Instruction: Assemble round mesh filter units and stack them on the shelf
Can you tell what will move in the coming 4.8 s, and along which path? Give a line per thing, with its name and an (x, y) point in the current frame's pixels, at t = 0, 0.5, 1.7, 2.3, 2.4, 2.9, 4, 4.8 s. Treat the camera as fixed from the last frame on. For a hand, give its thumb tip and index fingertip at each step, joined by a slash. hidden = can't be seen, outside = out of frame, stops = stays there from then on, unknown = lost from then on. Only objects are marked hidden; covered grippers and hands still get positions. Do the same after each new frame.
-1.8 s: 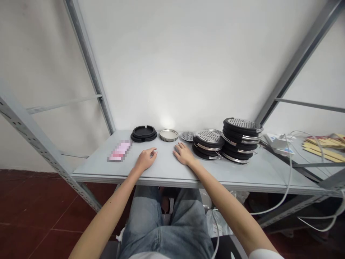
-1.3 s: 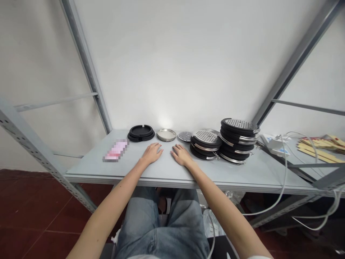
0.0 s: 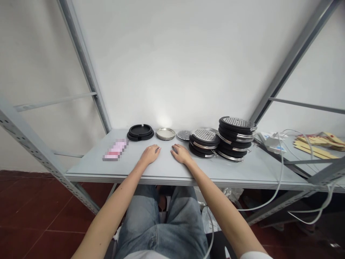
shallow round silver metal tray: (165, 133) (165, 133) (165, 133) (165, 133) (165, 133) (166, 134) (167, 148) (167, 148)
left hand: (160, 149)/(161, 149) (160, 148)/(161, 149) (159, 150)/(161, 148) (159, 149)/(160, 148) (159, 149)/(160, 148) (159, 149)/(161, 148) (152, 147)/(156, 145) (158, 148)/(157, 147)
right hand: (172, 151)/(172, 147) (172, 151)/(172, 147) (172, 151)/(172, 147) (169, 143)/(166, 138) (167, 143)/(165, 139) (168, 139)/(165, 137) (170, 154)/(166, 154) (169, 155)/(168, 153)

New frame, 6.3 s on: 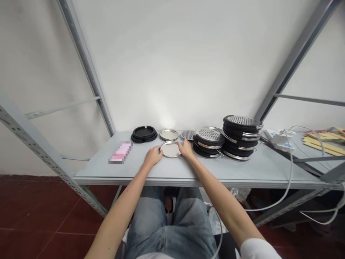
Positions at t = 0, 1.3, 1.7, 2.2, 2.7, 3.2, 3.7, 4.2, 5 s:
round perforated metal mesh disc: (188, 135) (180, 132) (169, 144) (172, 149) stops
right hand: (178, 142)/(184, 138) (176, 143)/(180, 133) (177, 152)/(175, 142) (181, 148)/(179, 144) (181, 149)/(179, 143) (182, 149)/(179, 146) (184, 149)/(179, 144) stops

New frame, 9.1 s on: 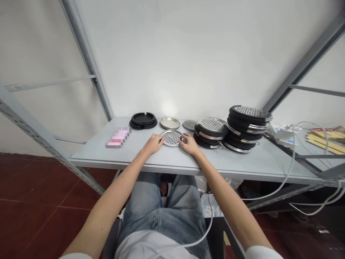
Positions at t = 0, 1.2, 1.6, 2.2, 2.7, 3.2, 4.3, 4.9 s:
left hand: (163, 139)/(166, 141) (163, 139)/(166, 142) (163, 139)/(166, 141) (168, 136)/(166, 131) (171, 136)/(169, 131) (173, 136)/(169, 133) (171, 141)/(170, 131) (170, 150)/(169, 131)

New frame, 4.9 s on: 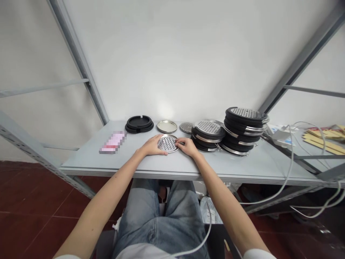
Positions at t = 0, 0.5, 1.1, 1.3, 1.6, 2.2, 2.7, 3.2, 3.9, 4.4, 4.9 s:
left hand: (167, 155)/(165, 135) (167, 155)/(165, 136) (167, 155)/(164, 136) (167, 155)/(164, 136) (167, 155)/(164, 135) (167, 155)/(164, 135) (167, 155)/(163, 137) (162, 141)/(161, 138) (167, 154)/(166, 139) (167, 155)/(166, 141) (167, 154)/(167, 143)
right hand: (176, 144)/(175, 145) (181, 142)/(176, 142) (179, 144)/(174, 144) (179, 145)/(174, 144) (178, 145)/(173, 142) (177, 145)/(173, 143) (178, 144)/(175, 140) (178, 144)/(175, 141) (178, 143)/(172, 141) stops

